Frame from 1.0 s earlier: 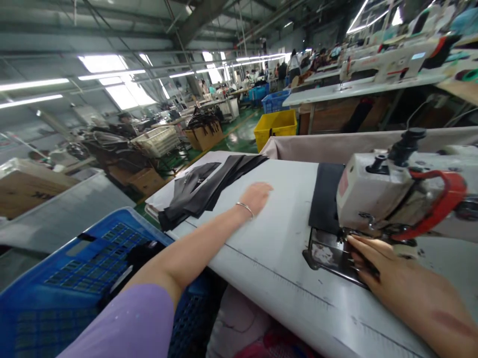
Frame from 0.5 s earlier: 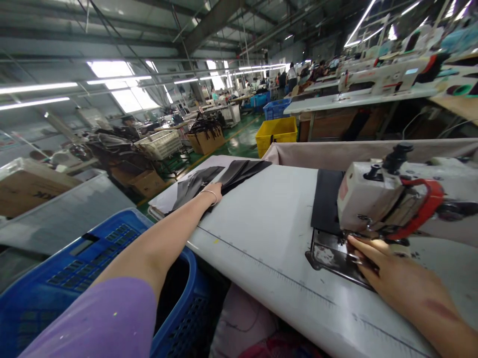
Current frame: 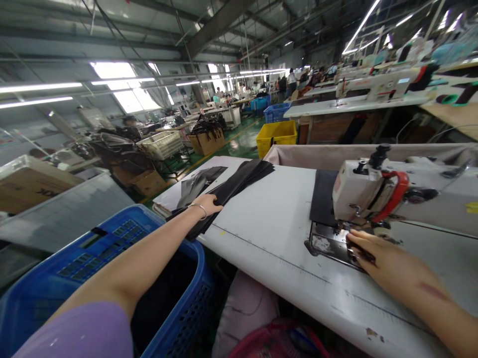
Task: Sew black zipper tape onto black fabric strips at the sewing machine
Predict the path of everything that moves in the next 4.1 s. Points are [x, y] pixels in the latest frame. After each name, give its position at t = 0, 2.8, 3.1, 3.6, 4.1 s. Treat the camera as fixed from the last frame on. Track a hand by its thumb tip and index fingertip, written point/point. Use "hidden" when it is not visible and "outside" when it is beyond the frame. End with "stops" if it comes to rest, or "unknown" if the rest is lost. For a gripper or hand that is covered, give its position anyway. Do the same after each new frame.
black fabric strip: [224, 194] [294, 285] [294, 280] [320, 288] [322, 287]
black zipper tape: hidden hidden [344, 307] [352, 304] [352, 302]
stack of black fabric strips: [228, 189] [214, 199] stops
left hand: [219, 206]/[216, 201] [292, 251]/[313, 235] [297, 242]/[315, 232] [316, 263]/[344, 256] [315, 261]/[343, 253]

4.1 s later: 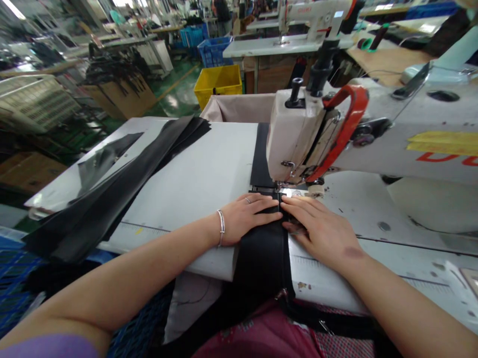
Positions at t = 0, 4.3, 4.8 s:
black fabric strip: [261, 259] [257, 299] [261, 292]
black zipper tape: [288, 264] [284, 297] [287, 296]
left hand: [256, 231]/[281, 216] [258, 297]/[261, 272] [241, 284]/[281, 258]
right hand: [290, 224]/[283, 206] [294, 351]/[273, 330] outside/[281, 356]

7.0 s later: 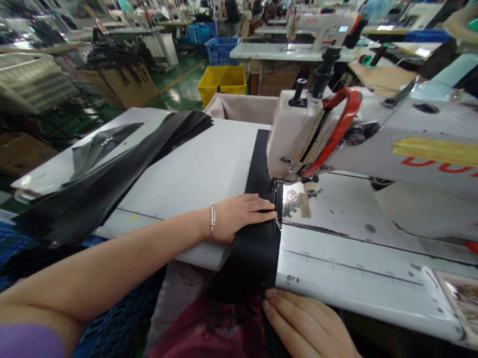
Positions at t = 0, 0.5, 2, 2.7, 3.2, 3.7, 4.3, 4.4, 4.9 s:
black fabric strip: [255, 237] [259, 226] hidden [249, 229] [250, 230] [250, 228] [255, 228] stops
black zipper tape: [277, 237] [279, 227] [276, 250] [276, 250] [276, 248] [276, 244] [277, 239] [277, 236] [278, 233]
metal thread snips: hidden hidden hidden hidden hidden hidden hidden [287, 298] [285, 317]
left hand: [242, 237]/[277, 216] [241, 316]/[242, 284] unknown
right hand: [293, 340]/[268, 309] [288, 332]/[268, 313] [278, 224]/[284, 217] [280, 217]/[281, 207] [284, 225]/[287, 227] [284, 190]/[290, 193] [291, 234]/[285, 220] [293, 278]/[276, 253] [290, 291]/[273, 274]

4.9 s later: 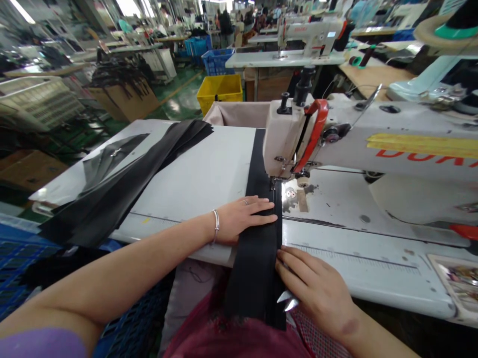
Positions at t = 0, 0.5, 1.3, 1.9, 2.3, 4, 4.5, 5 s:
black fabric strip: [257, 225] [258, 196] [258, 178] [257, 164] [256, 156] [258, 162] stops
black zipper tape: [279, 227] [278, 205] [277, 195] [272, 192] [271, 188] hidden hidden hidden
black fabric strip: hidden hidden hidden hidden hidden hidden [210, 248] [217, 241]
metal thread snips: [288, 300] [286, 298] [287, 255] [283, 214] [282, 204] hidden hidden hidden
left hand: [248, 237]/[277, 219] [245, 238]/[276, 217] [264, 239]/[276, 220] [270, 215]/[275, 201] [269, 207]/[274, 197] unknown
right hand: [292, 277]/[275, 264] [288, 273]/[275, 263] [283, 240]/[274, 229] [282, 210]/[276, 200] [281, 204]/[278, 192] outside unknown

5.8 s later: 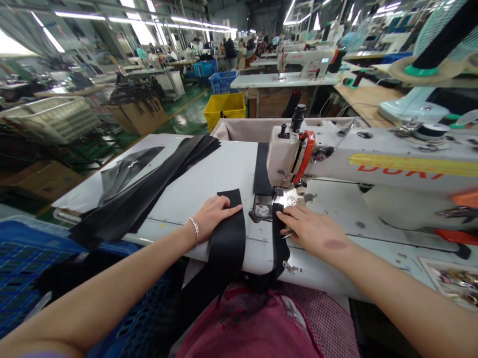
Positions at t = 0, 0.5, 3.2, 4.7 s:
black fabric strip: [261, 169] [261, 169] [254, 162] [208, 182]
black fabric strip: [226, 254] [254, 251] [254, 239] [256, 270]
black zipper tape: [280, 254] [281, 252] [278, 239] [280, 267]
metal thread snips: [288, 234] hidden [294, 197] outside
left hand: [229, 218]/[242, 208] [259, 227]/[278, 219] [251, 174]/[246, 172] unknown
right hand: [293, 230]/[277, 215] [288, 223]/[278, 210] [289, 199]/[291, 196] [294, 329]/[275, 316]

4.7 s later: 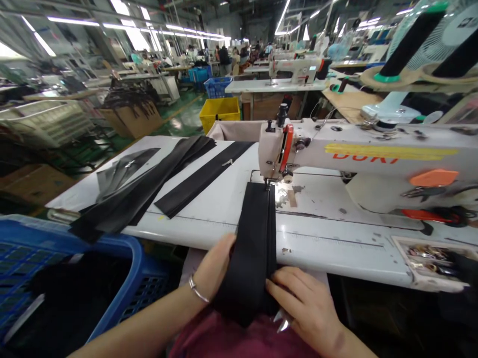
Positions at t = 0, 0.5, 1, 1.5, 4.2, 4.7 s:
black fabric strip: [250, 254] [257, 254] [257, 246] [256, 240] [254, 225] [253, 225]
black zipper tape: [272, 249] [274, 250] [274, 240] [274, 233] [273, 230] [272, 224]
metal thread snips: [282, 320] hidden hidden hidden hidden [280, 275]
right hand: [282, 295]/[266, 286] [280, 303]/[266, 300] [280, 283]/[268, 277] [278, 279]/[268, 272] [278, 189]/[282, 185] [285, 260]/[268, 246]

